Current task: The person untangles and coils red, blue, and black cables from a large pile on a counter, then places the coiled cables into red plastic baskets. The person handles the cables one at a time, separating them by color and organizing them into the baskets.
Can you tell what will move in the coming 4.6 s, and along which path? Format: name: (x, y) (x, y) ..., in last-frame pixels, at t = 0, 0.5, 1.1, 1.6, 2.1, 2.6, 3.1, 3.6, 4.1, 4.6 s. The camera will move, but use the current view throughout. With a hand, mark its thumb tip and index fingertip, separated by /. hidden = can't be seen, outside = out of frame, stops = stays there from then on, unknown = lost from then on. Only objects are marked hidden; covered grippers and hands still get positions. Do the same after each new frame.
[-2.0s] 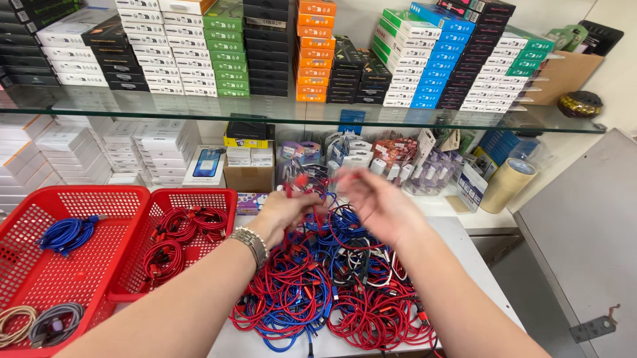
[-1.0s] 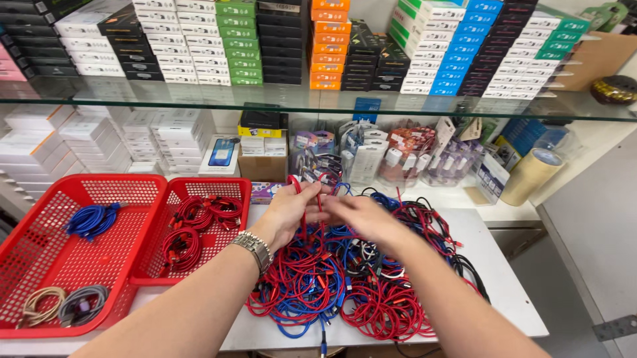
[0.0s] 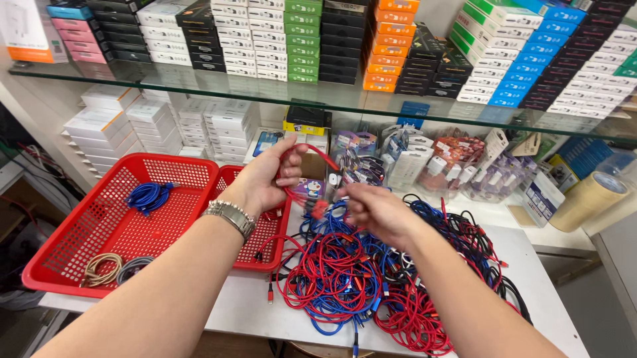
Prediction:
red charging cable: (320, 159) (315, 175) (313, 176) (338, 161) (353, 210) (352, 183) (374, 159) (418, 142) (303, 225) (331, 158)
left hand: (293, 135)/(301, 150) (313, 135)/(327, 141) (313, 163)/(319, 172) (323, 121)/(336, 128) (348, 199)/(342, 219) (339, 190)/(332, 202) (262, 192)/(255, 204) (305, 212)/(300, 218) (326, 206)/(323, 214) (314, 129)/(327, 135)
right hand: (350, 189)/(340, 196) (303, 232)/(295, 241) (323, 218)/(312, 222) (355, 199)/(344, 204) (375, 201)/(371, 207) (374, 183)/(360, 193) (488, 139)/(477, 144) (555, 88)/(547, 82) (446, 191)/(443, 173) (318, 223)/(308, 229)

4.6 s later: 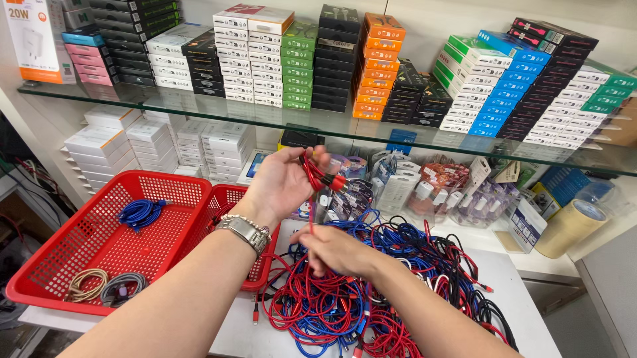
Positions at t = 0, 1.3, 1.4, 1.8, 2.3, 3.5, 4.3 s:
red charging cable: (316, 176) (324, 214) (325, 202) (312, 181) (320, 190) (312, 193) (321, 201)
left hand: (300, 149)/(312, 154) (332, 198)/(326, 224) (326, 180)/(326, 201) (327, 155)/(330, 169) (322, 162)/(321, 176) (305, 164)/(314, 170) (323, 181)/(325, 185)
right hand: (303, 237)/(293, 244) (382, 201)/(372, 207) (389, 202)/(378, 207) (306, 246)/(293, 253) (361, 204)/(354, 203) (347, 224)/(342, 216) (325, 226)/(331, 222)

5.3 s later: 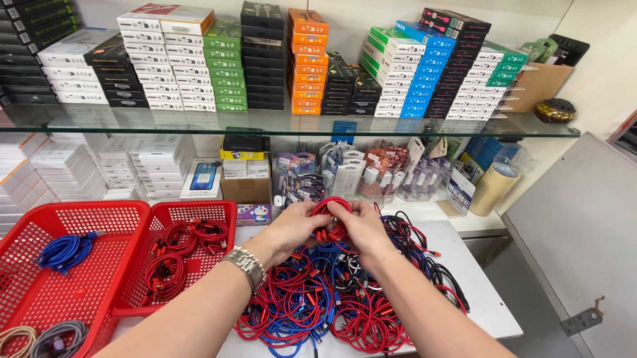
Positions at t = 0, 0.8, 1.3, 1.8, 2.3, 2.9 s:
red charging cable: (331, 217) (277, 224) (211, 227) (204, 225) (203, 224) (218, 225)
left hand: (328, 216)/(331, 213) (268, 223)/(269, 221) (201, 230)/(198, 227) (198, 223)/(195, 217) (204, 210)/(197, 200) (324, 201)/(323, 201)
right hand: (332, 204)/(337, 207) (291, 226)/(290, 222) (234, 224)/(232, 224) (221, 229)/(225, 209) (228, 224)/(235, 207) (377, 228)/(386, 214)

